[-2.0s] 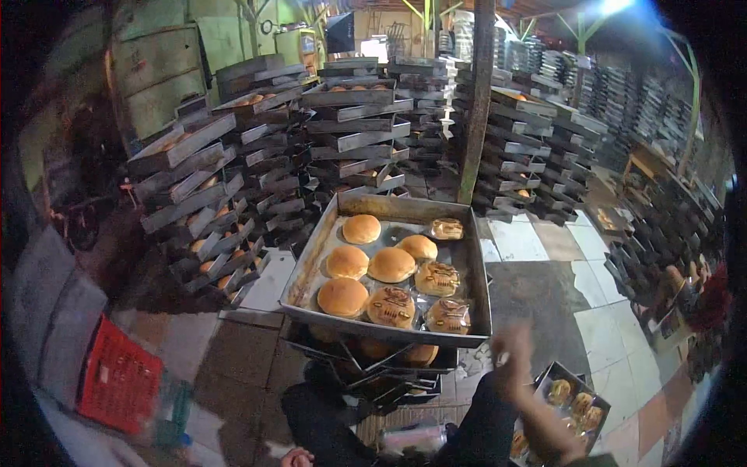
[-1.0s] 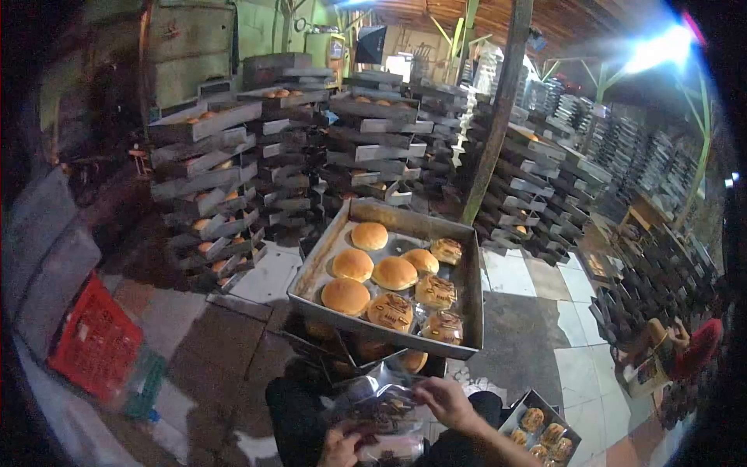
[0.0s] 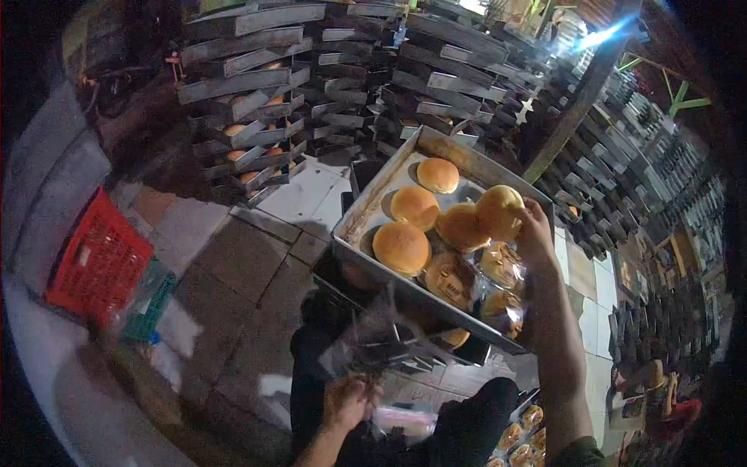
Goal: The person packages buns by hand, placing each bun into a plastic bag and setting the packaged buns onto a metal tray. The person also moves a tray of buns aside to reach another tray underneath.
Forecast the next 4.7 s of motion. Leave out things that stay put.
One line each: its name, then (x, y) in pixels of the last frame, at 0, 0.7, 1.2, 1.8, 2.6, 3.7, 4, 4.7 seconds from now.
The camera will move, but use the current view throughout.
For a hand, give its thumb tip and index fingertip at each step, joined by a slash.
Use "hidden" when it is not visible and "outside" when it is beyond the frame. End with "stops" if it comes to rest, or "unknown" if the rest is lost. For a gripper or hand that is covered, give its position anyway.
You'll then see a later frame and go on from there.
round golden bun: (500, 212) (566, 283) (543, 379) (461, 398) (347, 368) (352, 441) (350, 446) (333, 441)
round golden bun: (462, 226) (536, 263) stops
clear printed plastic bag: (373, 344) (380, 359) (434, 415) (430, 384) (349, 375) (349, 437) (347, 451) (340, 447)
left hand: (357, 378)/(369, 386) (362, 390)/(369, 396) (386, 400)/(395, 403) (345, 412)/(336, 387) (307, 363)/(350, 350) (325, 439)/(329, 429) (319, 443)/(317, 439) (279, 425)/(283, 421)
right hand: (516, 202)/(515, 197) (583, 282)/(574, 274) (568, 367)/(554, 356) (472, 416)/(480, 392) outside (372, 422)/(366, 411) (375, 439)/(377, 441) (380, 423)/(380, 420)

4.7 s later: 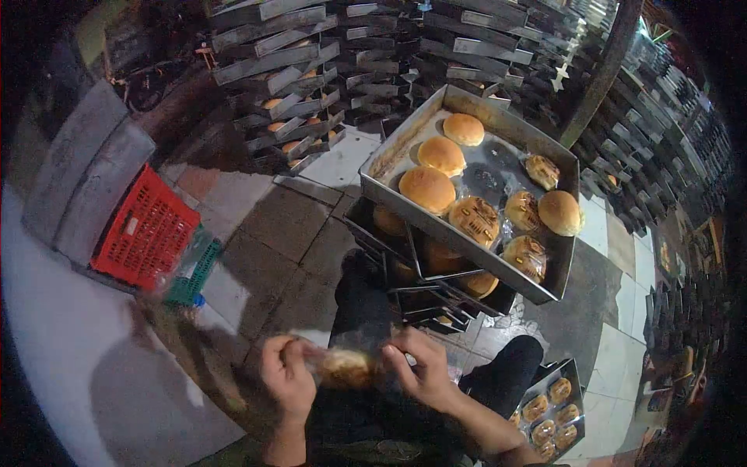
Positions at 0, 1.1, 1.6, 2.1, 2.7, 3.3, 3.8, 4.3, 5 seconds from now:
round golden bun: (345, 369) (362, 372) (353, 367) (524, 145) (384, 331) (378, 354) (384, 361) (385, 392) (378, 395)
clear printed plastic bag: (345, 365) (363, 369) (353, 367) (524, 140) (386, 336) (375, 359) (386, 346) (383, 385) (379, 386)
left hand: (291, 336)/(297, 335) (348, 382)/(347, 365) (326, 371)/(334, 375) (323, 370)/(342, 359) (326, 305)/(371, 277) (306, 325)/(353, 330) (330, 371)/(360, 370) (343, 358)/(340, 354) (345, 371)/(344, 369)
right hand: (388, 345)/(389, 343) (401, 354)/(404, 350) (371, 402)/(382, 380) (563, 133)/(559, 119) (407, 378)/(409, 344) (402, 356)/(406, 355) (389, 356)/(401, 329) (392, 343)/(392, 355) (401, 361)/(400, 369)

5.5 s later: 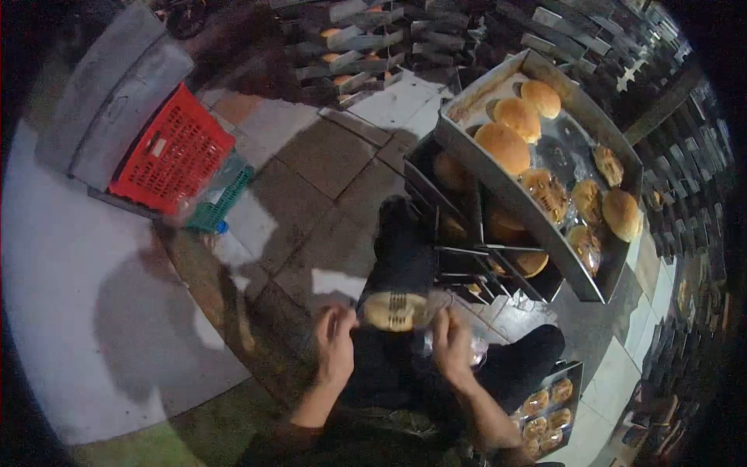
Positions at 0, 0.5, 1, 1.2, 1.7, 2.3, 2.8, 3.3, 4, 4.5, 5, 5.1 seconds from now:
round golden bun: (393, 311) (428, 306) (556, 155) stops
round golden bun: (621, 214) (621, 214) (621, 214) (621, 214) (621, 214) (621, 214) (621, 214) (621, 214) (622, 241) (502, 352) (471, 327) (456, 310)
clear printed plastic bag: (393, 311) (430, 304) (556, 155) stops
clear printed plastic bag: hidden hidden hidden hidden hidden hidden (447, 334) (472, 329) (479, 310) (470, 339) (472, 309) (457, 312)
left hand: (348, 308)/(350, 315) (324, 336)/(345, 342) (359, 309)/(365, 311) (420, 304)/(423, 306) (439, 310)/(437, 308) (440, 312)/(438, 309) (452, 339)/(451, 308) (459, 320)/(454, 317) (445, 305)/(451, 313) (444, 312)/(433, 287) (446, 336)/(462, 263) (452, 334)/(462, 292)
right hand: (443, 311)/(441, 322) (453, 334)/(486, 287) (496, 333)/(492, 314) (443, 364)/(440, 344) (440, 358)/(440, 341) (433, 369)/(443, 346) (455, 340)/(455, 333) (538, 309)/(540, 316) (638, 226)/(641, 216) (518, 349)/(530, 322) (457, 431)/(468, 326) (426, 448)/(463, 339)

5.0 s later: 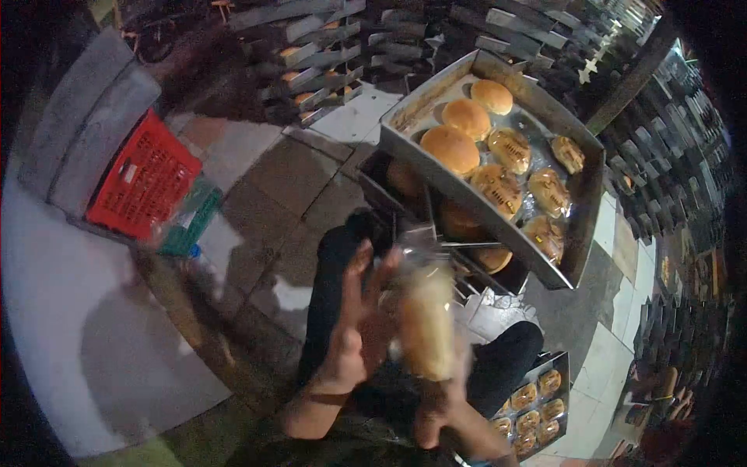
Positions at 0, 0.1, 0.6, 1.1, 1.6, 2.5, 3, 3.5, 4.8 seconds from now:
round golden bun: (426, 323) (413, 309) (374, 269) (406, 278) (383, 346) (365, 296) (378, 307) (533, 120) (533, 120)
clear printed plastic bag: (425, 306) (418, 313) (376, 270) (401, 278) (384, 343) (368, 281) (377, 307) (533, 120) (533, 120)
left hand: (387, 329)/(407, 260) (407, 332)/(419, 292) (335, 256)/(373, 244) (373, 257)/(418, 252) (347, 327)/(354, 319) (327, 292)/(323, 295) (293, 355)/(307, 355) (332, 325)/(340, 328) (387, 290)/(385, 288)
right hand: (420, 428)/(423, 323) (391, 447)/(412, 334) (382, 404)/(378, 398) (433, 367)/(439, 355) (404, 336)/(411, 312) (406, 282)/(404, 294) (400, 339)/(419, 297) (441, 345)/(438, 328) (479, 270)/(479, 264)

